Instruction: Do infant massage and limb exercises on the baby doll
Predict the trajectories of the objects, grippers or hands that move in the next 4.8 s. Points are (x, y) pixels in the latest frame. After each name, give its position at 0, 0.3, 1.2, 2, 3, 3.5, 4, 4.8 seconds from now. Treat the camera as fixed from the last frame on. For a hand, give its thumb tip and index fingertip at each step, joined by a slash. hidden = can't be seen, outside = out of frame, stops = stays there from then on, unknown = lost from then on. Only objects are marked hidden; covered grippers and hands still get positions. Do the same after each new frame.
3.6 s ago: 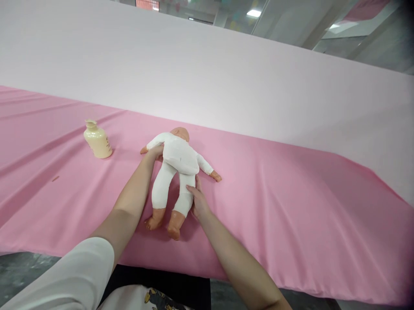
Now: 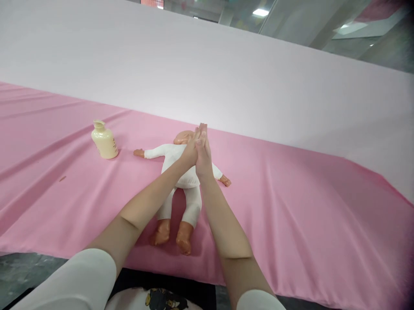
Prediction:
left hand: (211, 139)/(209, 125) (190, 152)/(189, 142) (180, 167)/(180, 155) (179, 175)/(178, 161) (181, 179)/(179, 164) (179, 177)/(181, 171) (182, 165)/(181, 165) (182, 161)/(183, 156)

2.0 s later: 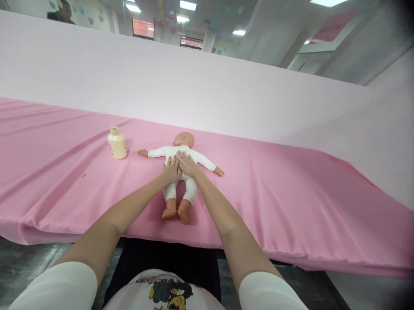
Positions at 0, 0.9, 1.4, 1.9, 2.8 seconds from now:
left hand: (180, 169)/(178, 158) (182, 172)/(180, 161) (181, 171)/(181, 167) (182, 162)/(181, 162) (182, 158)/(182, 154)
right hand: (180, 164)/(177, 153) (183, 166)/(188, 158) (186, 168)/(182, 167) (183, 159)/(184, 165) (188, 157)/(186, 158)

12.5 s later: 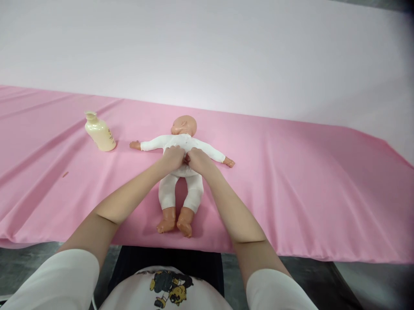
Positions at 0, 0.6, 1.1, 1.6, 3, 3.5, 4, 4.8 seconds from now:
left hand: (187, 158)/(182, 160) (185, 152)/(182, 154) (183, 149)/(182, 151) (182, 148)/(182, 148) (182, 171)/(181, 170) unknown
right hand: (190, 160)/(187, 166) (190, 154)/(186, 153) (188, 151)/(186, 152) (189, 148)/(185, 151) (189, 165)/(187, 169) (189, 161)/(184, 163) (188, 155)/(183, 155) (188, 149)/(185, 152)

